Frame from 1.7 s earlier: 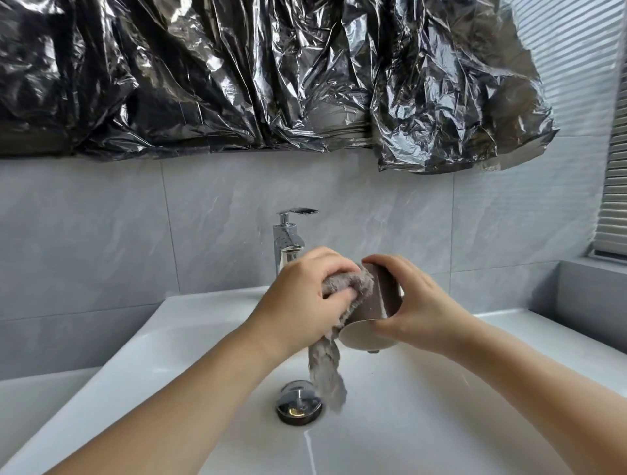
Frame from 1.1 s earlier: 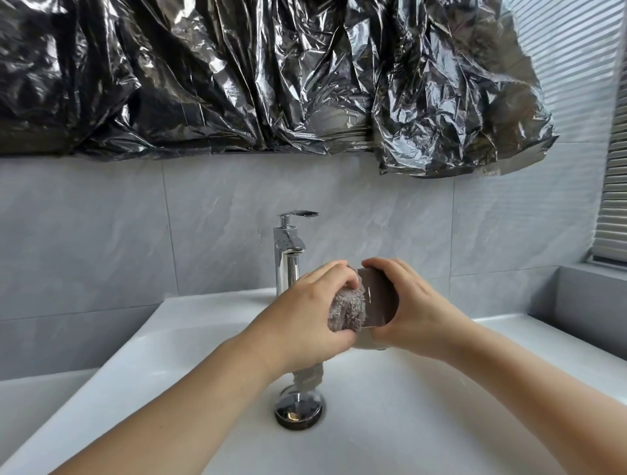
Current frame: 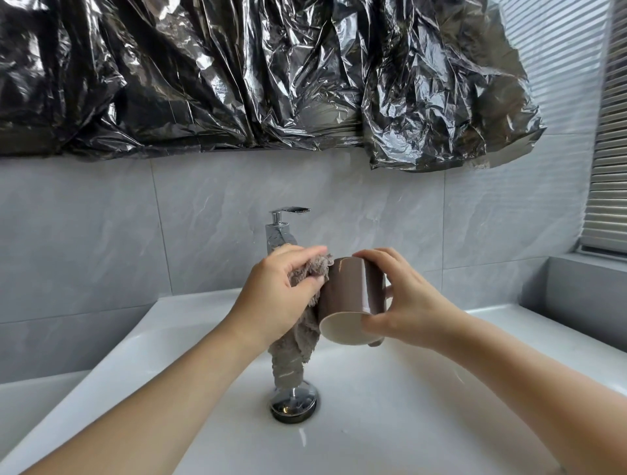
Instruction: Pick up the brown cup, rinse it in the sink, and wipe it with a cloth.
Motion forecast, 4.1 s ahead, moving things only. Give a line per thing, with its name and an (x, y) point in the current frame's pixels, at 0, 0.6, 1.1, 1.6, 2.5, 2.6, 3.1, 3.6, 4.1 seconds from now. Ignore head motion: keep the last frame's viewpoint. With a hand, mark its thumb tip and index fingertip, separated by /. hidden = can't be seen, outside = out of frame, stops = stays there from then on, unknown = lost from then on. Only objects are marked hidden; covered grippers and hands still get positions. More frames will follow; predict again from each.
brown mug: (352, 301) (370, 298) (360, 323) (354, 312) (354, 292) (351, 300) (347, 316) (357, 321) (354, 306)
gray cloth: (299, 328) (316, 328) (317, 374) (309, 370) (304, 332) (291, 320) (284, 335) (307, 382) (308, 375)
left hand: (321, 278)/(331, 250) (351, 312)/(364, 298) (349, 354)/(332, 318) (346, 346)/(316, 308) (306, 297)/(316, 275) (311, 279)/(310, 258) (316, 289)/(334, 280) (344, 359)/(324, 321) (333, 336)/(306, 305)
right hand: (359, 321)/(348, 260) (360, 320)/(360, 250) (345, 362)/(340, 269) (355, 350)/(345, 269) (370, 311)/(361, 259) (368, 317)/(356, 268) (363, 331)/(346, 281) (348, 350)/(347, 281) (363, 335)/(361, 298)

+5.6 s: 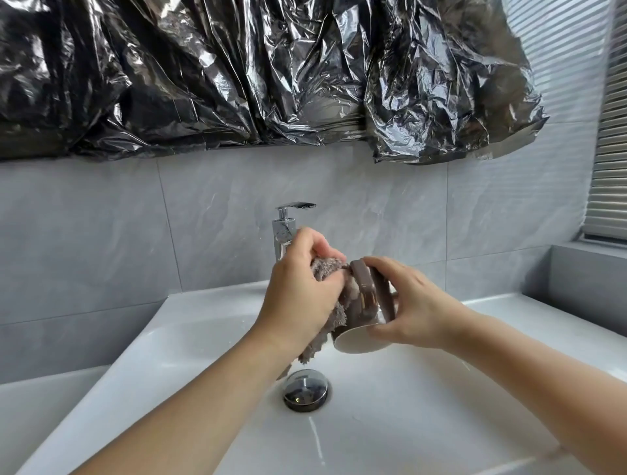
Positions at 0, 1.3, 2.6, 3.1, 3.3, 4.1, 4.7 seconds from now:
brown mug: (363, 306) (367, 294) (377, 264) (356, 284) (360, 282) (378, 261) (382, 261)
gray cloth: (325, 311) (316, 374) (317, 393) (304, 325) (330, 344) (343, 332) (343, 342)
left hand: (341, 267)/(333, 254) (344, 267)/(344, 295) (352, 279)/(345, 287) (298, 255)/(287, 233) (319, 253)/(317, 243) (332, 256)/(334, 243) (347, 262)/(358, 253)
right hand: (358, 334)/(349, 265) (371, 321)/(358, 261) (370, 299)/(371, 257) (354, 334)/(352, 249) (354, 329)/(355, 245) (364, 303)/(375, 230) (363, 299)/(375, 237)

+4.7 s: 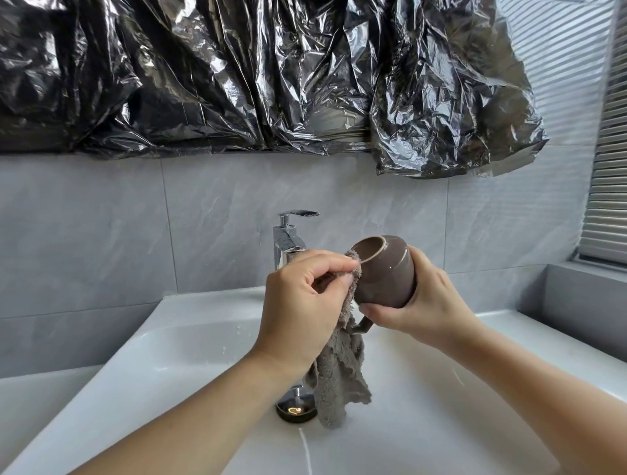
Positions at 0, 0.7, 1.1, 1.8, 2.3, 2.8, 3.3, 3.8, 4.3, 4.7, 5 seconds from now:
brown mug: (383, 273) (383, 292) (368, 302) (372, 289) (365, 273) (489, 204) outside (607, 290) outside outside outside
gray cloth: (339, 353) (357, 370) (318, 357) (334, 367) (325, 359) (300, 468) outside stops
left hand: (349, 273)/(360, 265) (362, 272)/(370, 241) (331, 256)/(326, 239) (340, 271)/(339, 265) (325, 271)/(318, 261) (253, 196)/(216, 159) unknown
right hand: (363, 310)/(376, 249) (367, 333)/(367, 257) (361, 337)/(356, 267) (366, 333)/(365, 257) (356, 320)/(369, 242) (529, 224)/(496, 185) unknown

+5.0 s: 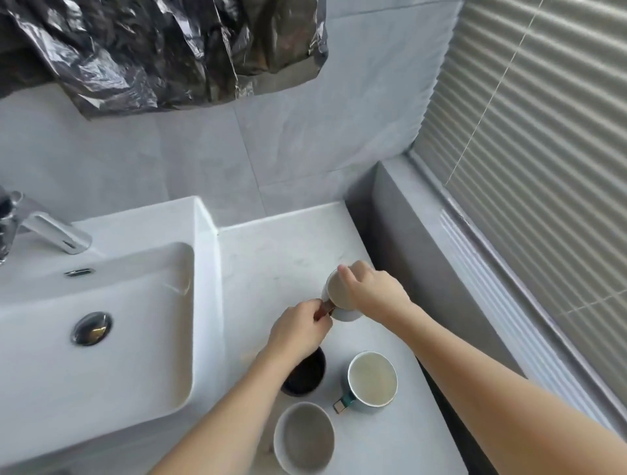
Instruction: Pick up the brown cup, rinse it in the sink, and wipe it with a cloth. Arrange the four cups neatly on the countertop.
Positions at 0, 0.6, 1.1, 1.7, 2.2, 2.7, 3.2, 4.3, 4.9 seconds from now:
brown mug: (342, 295) (345, 302) (348, 305) (344, 302) (344, 302) (346, 292) (325, 255) (272, 216) (262, 219)
dark gray mug: (305, 372) (305, 372) (305, 372) (300, 366) (294, 367) (267, 345) (244, 274) (225, 227) (225, 226)
left hand: (324, 317)/(318, 326) (356, 332)/(345, 334) (312, 326)/(316, 329) (273, 386)/(278, 392) (269, 390)/(272, 396) (258, 374)/(259, 383) (241, 305)/(247, 309) (228, 243)/(236, 248) (230, 239)/(232, 246)
right hand: (343, 268)/(350, 275) (353, 277)/(350, 285) (367, 289)/(365, 291) (324, 330)/(327, 331) (316, 323)/(321, 329) (319, 300)/(318, 303) (317, 276)/(316, 280) (273, 233)/(273, 243) (258, 234)/(261, 247)

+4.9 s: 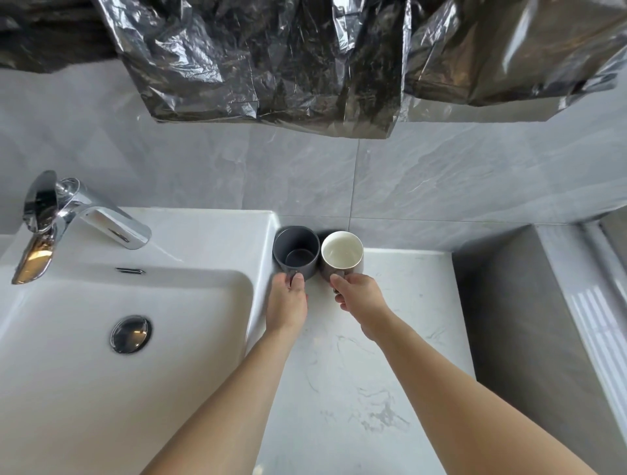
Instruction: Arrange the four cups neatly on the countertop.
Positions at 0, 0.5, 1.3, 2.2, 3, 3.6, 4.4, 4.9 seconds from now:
teal mug: outside outside outside outside (399, 274) (391, 262) stops
pale gray mug: outside outside outside (304, 467) (329, 331) (344, 335) (436, 280) (428, 261)
left hand: (298, 273)/(298, 280) (326, 390)/(333, 387) outside outside (312, 367)/(307, 390) (328, 359)/(320, 389) (450, 305)/(456, 330) (442, 284)/(450, 302)
right hand: (334, 276)/(332, 291) (425, 383)/(424, 383) outside outside (401, 294)/(387, 310) (391, 279)/(382, 298) (473, 262)/(452, 274) (467, 244)/(445, 252)

